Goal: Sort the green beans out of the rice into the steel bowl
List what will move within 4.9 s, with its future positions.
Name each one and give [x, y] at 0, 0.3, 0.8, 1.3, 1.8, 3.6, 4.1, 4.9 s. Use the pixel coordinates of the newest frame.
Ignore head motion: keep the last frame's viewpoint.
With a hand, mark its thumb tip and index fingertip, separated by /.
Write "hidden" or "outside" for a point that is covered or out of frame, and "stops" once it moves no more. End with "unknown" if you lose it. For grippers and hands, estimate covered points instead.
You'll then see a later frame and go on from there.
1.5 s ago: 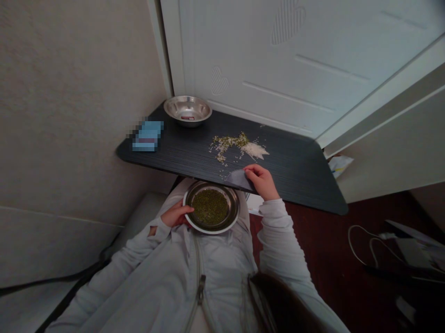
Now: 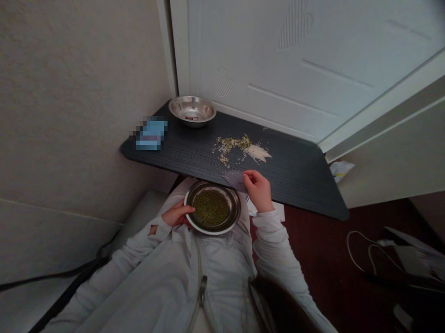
translucent plastic scraper: [236, 179] [237, 178] [234, 177] [233, 176] [241, 170] hidden hidden [271, 148]
right hand: [244, 176]/[241, 176] [246, 174]/[243, 174] [243, 171]/[239, 171] [241, 170]/[238, 171] [250, 164]/[247, 165] unknown

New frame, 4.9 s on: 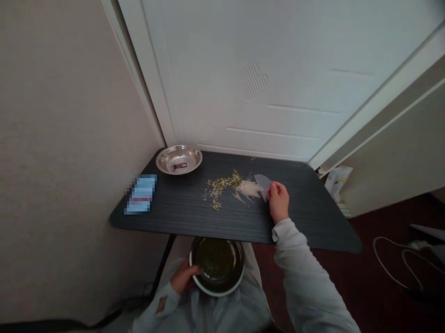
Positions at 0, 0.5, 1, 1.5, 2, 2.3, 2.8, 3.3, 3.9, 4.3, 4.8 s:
translucent plastic scraper: [263, 185] [261, 188] [258, 191] [242, 206] [230, 203] [226, 202] [223, 207] [217, 204] [224, 211] [224, 209] [217, 206]
left hand: [201, 274]/[206, 248] [194, 286]/[202, 255] [190, 285]/[198, 256] [194, 273]/[201, 251] unknown
right hand: [273, 183]/[270, 185] [271, 185]/[270, 185] [268, 186]/[266, 187] [250, 199]/[247, 198] [238, 199]/[234, 197] [232, 200]/[228, 198] [231, 204]/[226, 203] [226, 202]/[222, 199] [231, 207]/[227, 205] [231, 206]/[227, 204] [224, 204]/[220, 202]

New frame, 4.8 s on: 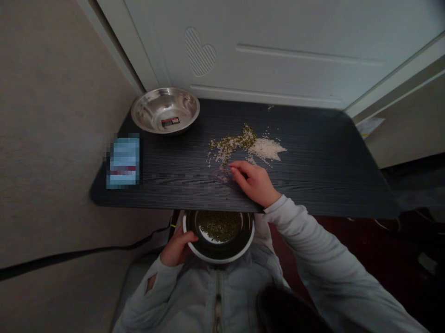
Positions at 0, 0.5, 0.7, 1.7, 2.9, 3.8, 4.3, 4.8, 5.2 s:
translucent plastic scraper: [223, 174] [218, 174] [216, 176] [210, 187] [210, 199] [229, 191] [243, 178] stops
right hand: [232, 171]/[227, 169] [226, 170]/[221, 168] [225, 171]/[221, 169] [217, 180]/[214, 178] [218, 195]/[216, 191] [244, 194]/[235, 182] [256, 179]/[250, 169] stops

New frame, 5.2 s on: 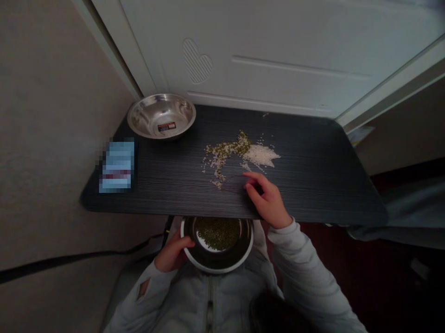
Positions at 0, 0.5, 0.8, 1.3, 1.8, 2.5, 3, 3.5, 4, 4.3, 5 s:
translucent plastic scraper: [236, 184] [235, 185] [232, 186] [224, 191] [220, 196] [216, 203] [216, 203] [216, 203] [232, 184] [237, 156] [248, 146]
right hand: [248, 186]/[242, 176] [247, 188]/[241, 177] [243, 189]/[237, 178] [234, 193]/[228, 183] [230, 199]/[225, 190] [228, 205]/[221, 195] [227, 205]/[221, 195] [227, 206]/[221, 196] [243, 188]/[238, 177] [247, 159]/[244, 150] [257, 148]/[255, 141]

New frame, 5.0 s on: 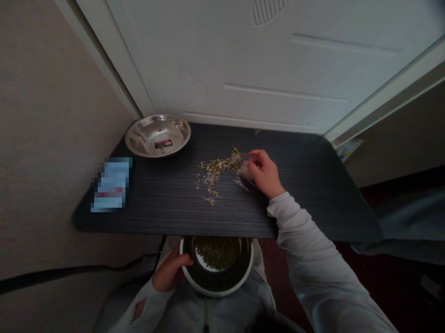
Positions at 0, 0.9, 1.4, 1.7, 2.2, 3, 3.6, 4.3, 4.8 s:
translucent plastic scraper: [241, 163] [212, 198] [210, 202] [213, 201] [213, 202] [216, 205] [214, 207] [218, 203] [215, 202]
right hand: [250, 165]/[247, 158] [224, 196]/[216, 191] [223, 201]/[216, 196] [225, 200]/[219, 194] [227, 201]/[221, 196] [230, 202]/[224, 196] [229, 205]/[223, 200] [231, 200]/[225, 195] [229, 200]/[224, 194]

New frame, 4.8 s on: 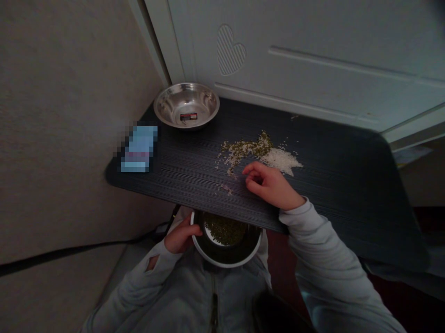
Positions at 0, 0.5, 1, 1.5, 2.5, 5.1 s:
translucent plastic scraper: [234, 185] [230, 188] [225, 194] [218, 199] [215, 203] [265, 173]
left hand: [202, 236]/[209, 211] [194, 238]/[202, 214] [195, 238]/[204, 214] [190, 246]/[203, 218] [191, 243]/[204, 218] unknown
right hand: [248, 186]/[244, 179] [246, 190]/[240, 184] [240, 198]/[233, 192] [232, 203]/[225, 198] [228, 207]/[221, 202] [270, 181]/[269, 178]

